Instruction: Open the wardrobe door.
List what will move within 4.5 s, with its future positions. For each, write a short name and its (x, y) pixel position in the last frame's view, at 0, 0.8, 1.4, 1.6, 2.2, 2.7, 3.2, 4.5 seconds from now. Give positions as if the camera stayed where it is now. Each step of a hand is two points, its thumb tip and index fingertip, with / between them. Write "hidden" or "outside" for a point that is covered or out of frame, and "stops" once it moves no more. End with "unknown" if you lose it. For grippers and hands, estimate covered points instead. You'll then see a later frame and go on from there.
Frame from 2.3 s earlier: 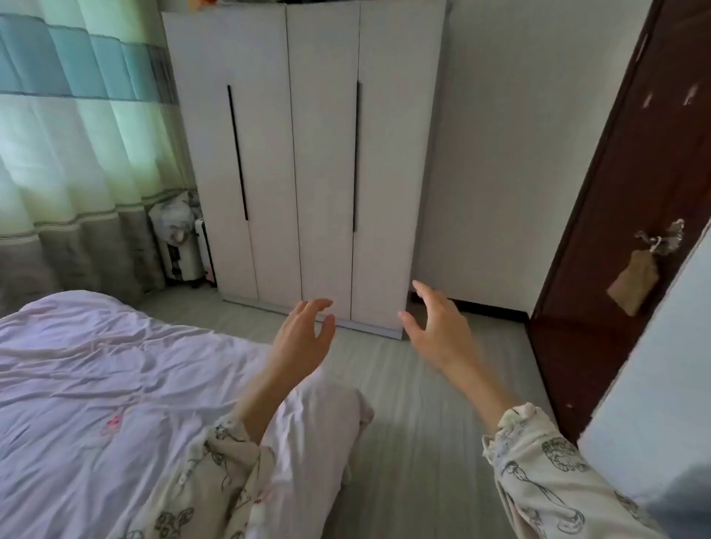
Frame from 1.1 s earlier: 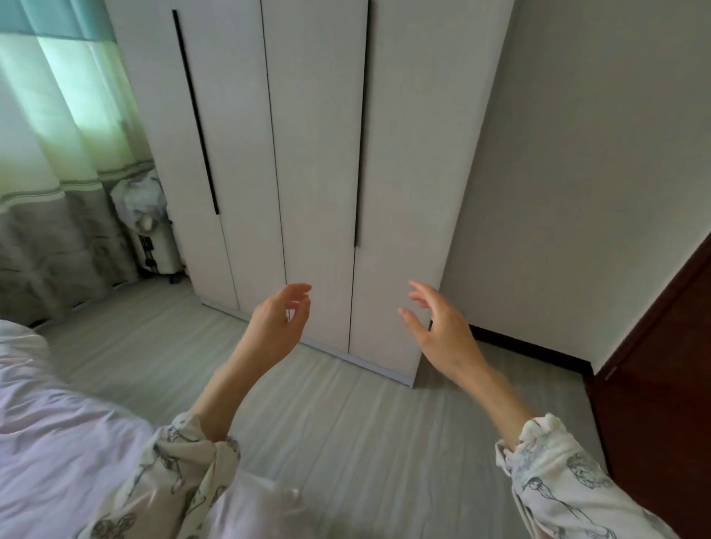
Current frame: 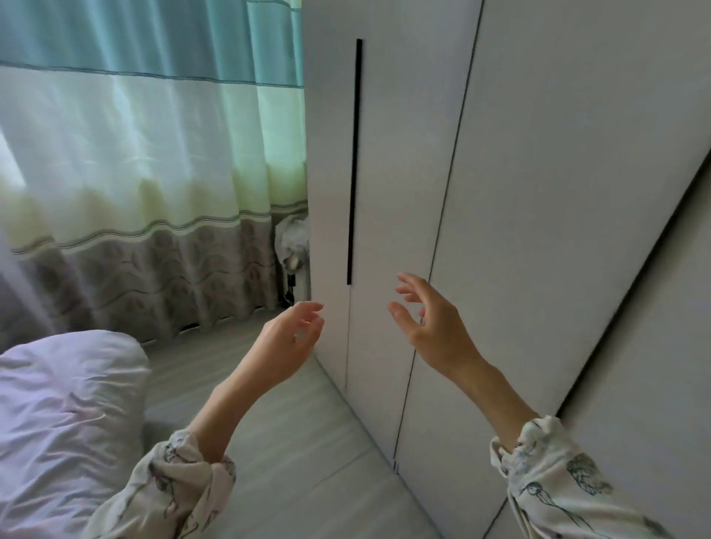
wardrobe door with long black handle: (330, 189) (330, 189) (330, 189) (330, 189) (343, 134) (337, 138) (320, 145) (258, 134)
left hand: (319, 319)/(323, 304) (239, 223)/(243, 219) (293, 174)/(300, 171) (317, 153)/(323, 148) (351, 135)/(357, 119) (334, 138)/(344, 121) (302, 137)/(314, 124) (197, 126)/(203, 114)
right hand: (389, 302)/(393, 270) (284, 208)/(285, 196) (326, 161)/(333, 152) (343, 144)/(351, 134) (367, 151)/(375, 117) (366, 145)/(372, 114) (311, 153)/(318, 142) (211, 140)/(218, 138)

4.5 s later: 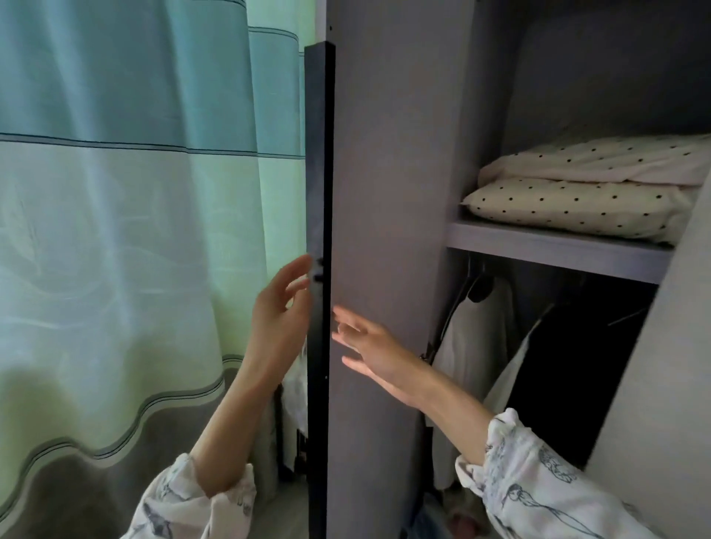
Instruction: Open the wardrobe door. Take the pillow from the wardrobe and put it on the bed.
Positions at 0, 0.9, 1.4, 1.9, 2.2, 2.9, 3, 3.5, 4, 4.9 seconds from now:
wardrobe door with long black handle: (383, 267) (443, 203) stops
plain wardrobe door without handle: (672, 389) (672, 389) outside outside outside hidden hidden hidden hidden hidden
left hand: (302, 290)/(314, 253) (635, 297)/(648, 279) (707, 273)/outside (693, 318)/outside outside unknown
right hand: (336, 321)/(331, 301) outside outside outside outside unknown

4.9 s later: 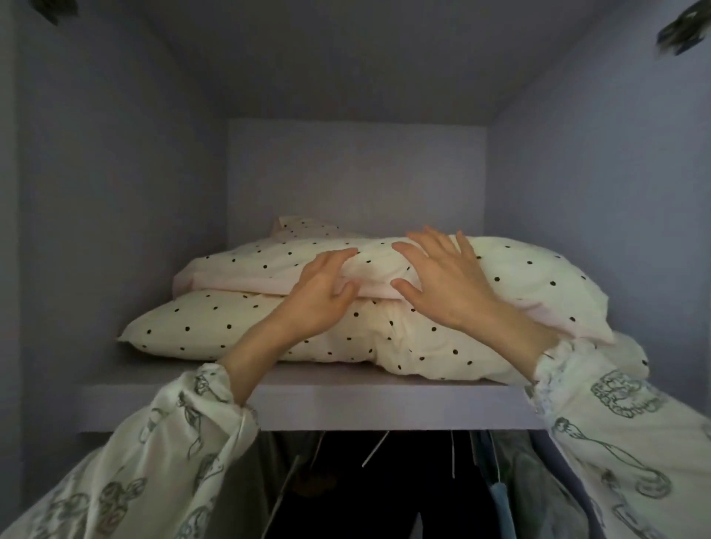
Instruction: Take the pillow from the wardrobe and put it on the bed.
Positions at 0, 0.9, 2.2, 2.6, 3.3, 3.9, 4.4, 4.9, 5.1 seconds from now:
cream polka-dot pillow with pink underside: (389, 267) (393, 251) (460, 260) (472, 343) (463, 334) (427, 343) (425, 353) (415, 378) (422, 381)
left hand: (359, 275)/(356, 242) (372, 274)/(368, 213) (369, 281)/(405, 216) (384, 427)/(408, 339) (406, 445)/(410, 374) (401, 261)/(387, 212) (411, 264)/(377, 211) (338, 336)/(290, 292) (310, 400)/(254, 358)
right hand: (393, 276)/(394, 238) (447, 250)/(426, 234) (566, 239)/(553, 220) (541, 420)/(531, 356) (450, 352)/(452, 297) (452, 352)/(457, 305) (455, 370)/(457, 323) (433, 371)/(421, 326) (425, 357)/(410, 313)

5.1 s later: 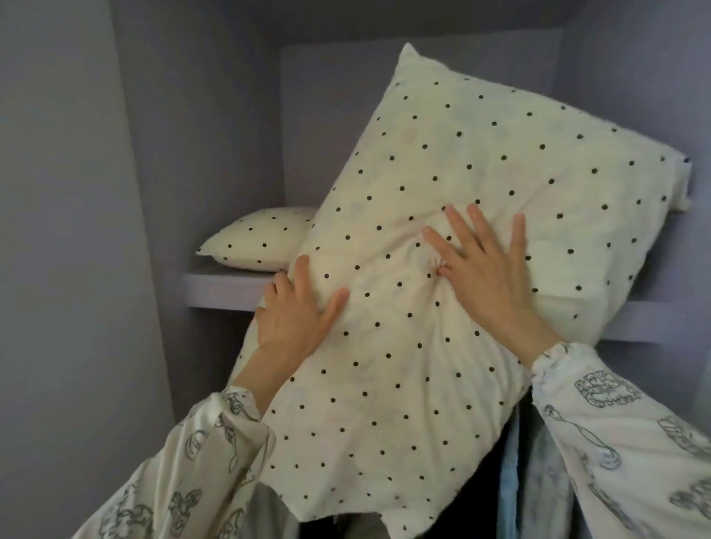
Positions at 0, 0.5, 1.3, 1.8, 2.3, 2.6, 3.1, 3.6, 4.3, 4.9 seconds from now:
cream polka-dot pillow with pink underside: (433, 278) (433, 300) (442, 298) (426, 299) (465, 456) outside hidden hidden hidden hidden
left hand: (343, 289)/(302, 257) (388, 276)/(353, 215) (386, 288)/(334, 229) (377, 287)/(332, 222) (408, 389)/(359, 300) outside/(358, 417) outside unknown
right hand: (443, 264)/(431, 225) (453, 267)/(467, 223) (490, 328)/(579, 320) (493, 335)/(575, 317) (571, 473)/(684, 411) outside unknown

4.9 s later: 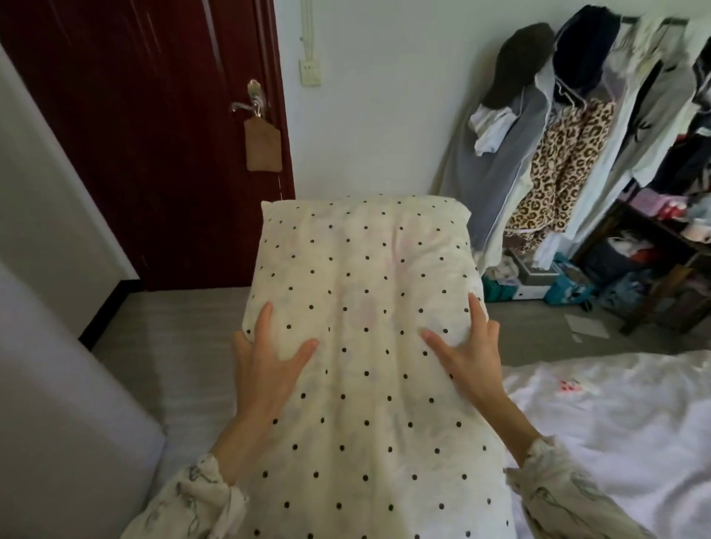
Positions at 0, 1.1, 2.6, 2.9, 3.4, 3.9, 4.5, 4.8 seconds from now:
cream polka-dot pillow with pink underside: (369, 367) (477, 214) outside outside outside outside outside outside
left hand: (316, 338)/(266, 300) (461, 184)/(453, 164) outside outside outside outside outside outside
right hand: (419, 330)/(471, 290) (515, 199)/(562, 197) outside outside outside outside outside outside

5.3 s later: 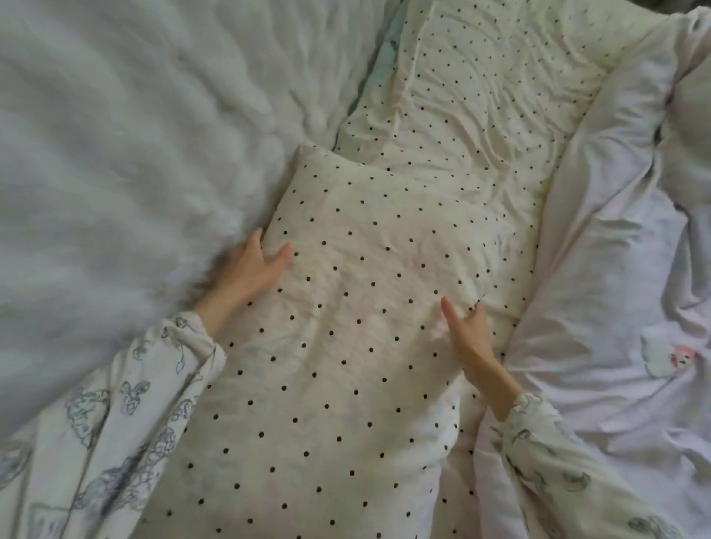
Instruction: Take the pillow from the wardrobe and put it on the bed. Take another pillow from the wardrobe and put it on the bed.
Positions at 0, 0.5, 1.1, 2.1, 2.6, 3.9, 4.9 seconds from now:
cream polka-dot pillow with pink underside: (344, 333) (344, 289) (339, 325) (323, 326) (323, 326) hidden hidden
left hand: (294, 243)/(259, 227) (311, 185)/(272, 164) (252, 327)/(209, 303) (290, 413)/(287, 370) (348, 520)/(350, 473) unknown
right hand: (439, 297)/(472, 299) (442, 250)/(457, 247) (382, 388)/(422, 370) (353, 472)/(359, 411) (484, 533)/(489, 478) unknown

